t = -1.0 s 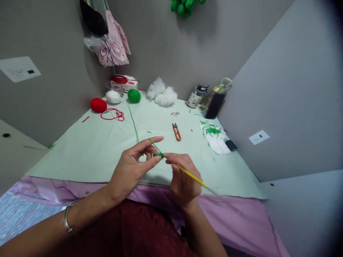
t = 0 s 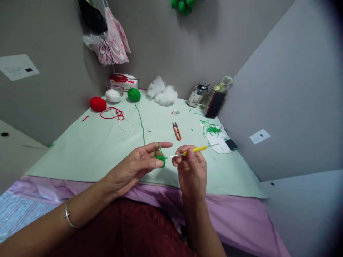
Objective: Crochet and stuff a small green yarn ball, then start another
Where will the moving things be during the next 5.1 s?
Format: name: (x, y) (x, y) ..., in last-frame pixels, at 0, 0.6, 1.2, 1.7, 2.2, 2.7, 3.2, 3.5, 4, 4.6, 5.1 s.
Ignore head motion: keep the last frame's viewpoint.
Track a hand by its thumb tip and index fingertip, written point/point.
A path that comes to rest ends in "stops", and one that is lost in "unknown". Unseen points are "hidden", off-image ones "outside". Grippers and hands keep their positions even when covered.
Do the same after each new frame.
yellow-handled crochet hook: (194, 151) (195, 156) (190, 160) (192, 168) (191, 160) (192, 160) (195, 160) (196, 164) (195, 171) (195, 156) (201, 178)
small green crochet piece: (161, 161) (164, 158) (165, 160) (164, 161) (166, 162) (166, 162) (168, 160) (167, 161) (168, 161) (166, 160) (161, 159)
left hand: (167, 162)/(171, 144) (166, 154)/(167, 137) (170, 157)/(168, 139) (167, 155)/(171, 146) (170, 159)/(171, 143) (169, 162)/(171, 144) (170, 163)/(169, 141) (172, 165)/(169, 139) (169, 159)/(169, 141) (169, 159)/(168, 140) (165, 160)/(167, 141)
right hand: (189, 148)/(180, 153) (183, 153)/(175, 154) (172, 154)/(166, 153) (177, 159)/(171, 154) (173, 156)/(169, 155) (176, 156)/(173, 154) (181, 154)/(176, 152) (180, 156)/(173, 155) (178, 160)/(172, 156) (186, 153)/(177, 155) (179, 169)/(170, 167)

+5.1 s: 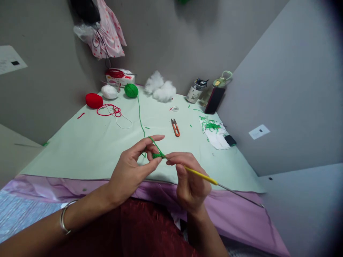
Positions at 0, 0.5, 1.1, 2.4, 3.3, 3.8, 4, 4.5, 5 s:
yellow-handled crochet hook: (199, 174) (175, 187) (192, 164) (193, 168) (171, 194) (193, 160) (196, 160) (194, 163) (200, 157)
left hand: (162, 156)/(164, 138) (165, 157)/(164, 134) (167, 155)/(167, 136) (157, 155)/(164, 143) (163, 163)/(167, 143) (166, 158)/(169, 143) (165, 156)/(167, 137) (168, 159)/(171, 143) (162, 156)/(166, 143)
right hand: (176, 166)/(168, 164) (165, 165)/(158, 158) (172, 156)/(164, 152) (173, 161)/(165, 159) (160, 167)/(155, 161) (176, 154)/(167, 154) (179, 154)/(171, 155) (177, 154)/(170, 154) (185, 154)/(174, 154)

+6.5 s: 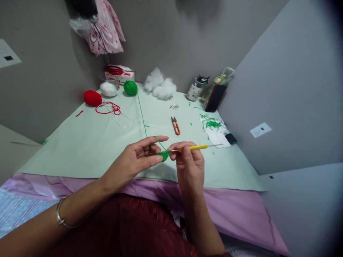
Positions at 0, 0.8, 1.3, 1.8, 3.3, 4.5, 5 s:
yellow-handled crochet hook: (193, 148) (192, 173) (195, 157) (194, 149) (193, 162) (194, 176) (195, 156)
right hand: (185, 146)/(177, 149) (170, 161)/(162, 157) (179, 152)/(170, 153) (187, 147)/(178, 152) (170, 154)/(164, 150) (171, 163)/(163, 158) (179, 150)/(171, 150)

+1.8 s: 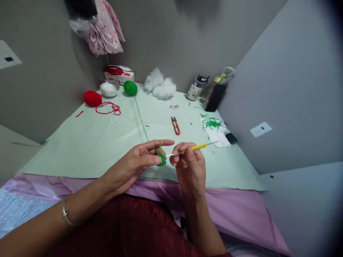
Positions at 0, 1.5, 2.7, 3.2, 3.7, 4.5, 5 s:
yellow-handled crochet hook: (193, 148) (192, 162) (194, 176) (195, 156) (203, 156) (201, 156) (172, 192)
small green crochet piece: (161, 160) (164, 155) (158, 155) (164, 157) (160, 155) (161, 157) (161, 150)
left hand: (165, 158)/(172, 142) (166, 153)/(168, 137) (163, 157)/(165, 136) (166, 156)/(171, 141) (164, 151)/(171, 142) (166, 159)/(169, 142) (158, 153)/(164, 137)
right hand: (187, 148)/(178, 152) (170, 154)/(164, 150) (171, 163)/(162, 158) (178, 150)/(171, 150) (188, 152)/(179, 153) (183, 153)/(174, 156) (163, 165)/(155, 161)

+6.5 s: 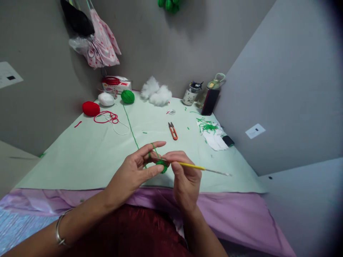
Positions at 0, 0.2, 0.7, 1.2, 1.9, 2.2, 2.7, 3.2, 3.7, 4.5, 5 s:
yellow-handled crochet hook: (190, 166) (192, 163) (190, 154) (166, 196) (166, 191) (188, 164) (190, 156) (189, 182) (165, 197) (192, 164) (198, 171)
small green crochet piece: (162, 166) (163, 167) (156, 167) (157, 163) (157, 159) (160, 168) (156, 165) (153, 164) (157, 164) stops
left hand: (166, 165)/(166, 143) (164, 164)/(168, 150) (161, 169)/(164, 150) (158, 163)/(157, 144) (159, 159)/(161, 144) (162, 162)/(164, 146) (161, 167)/(162, 149) (156, 165)/(162, 151) (162, 167)/(163, 146) (161, 164)/(164, 149) (160, 164)/(162, 150)
right hand: (173, 160)/(166, 161) (174, 159)/(167, 160) (182, 154)/(174, 160) (159, 172)/(150, 167) (160, 170)/(154, 162) (172, 160)/(166, 161) (180, 156)/(172, 158) (168, 171)/(159, 170) (161, 173)/(152, 168) (176, 162)/(168, 160) (182, 167)/(174, 163)

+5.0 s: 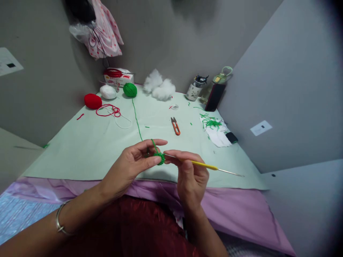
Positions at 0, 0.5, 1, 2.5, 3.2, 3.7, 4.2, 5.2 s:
yellow-handled crochet hook: (202, 165) (204, 167) (198, 156) (172, 193) (195, 164) (195, 161) (200, 154) (197, 155)
left hand: (163, 157)/(165, 143) (164, 158)/(165, 144) (165, 158)/(161, 134) (159, 157)/(161, 135) (166, 158)/(163, 134) (168, 160)/(168, 139) stops
right hand: (185, 160)/(177, 156) (185, 161)/(176, 158) (188, 153)/(178, 154) (162, 168)/(154, 163) (176, 158)/(169, 158) (178, 156)/(172, 155) (189, 153)/(180, 156) (182, 152)/(174, 152)

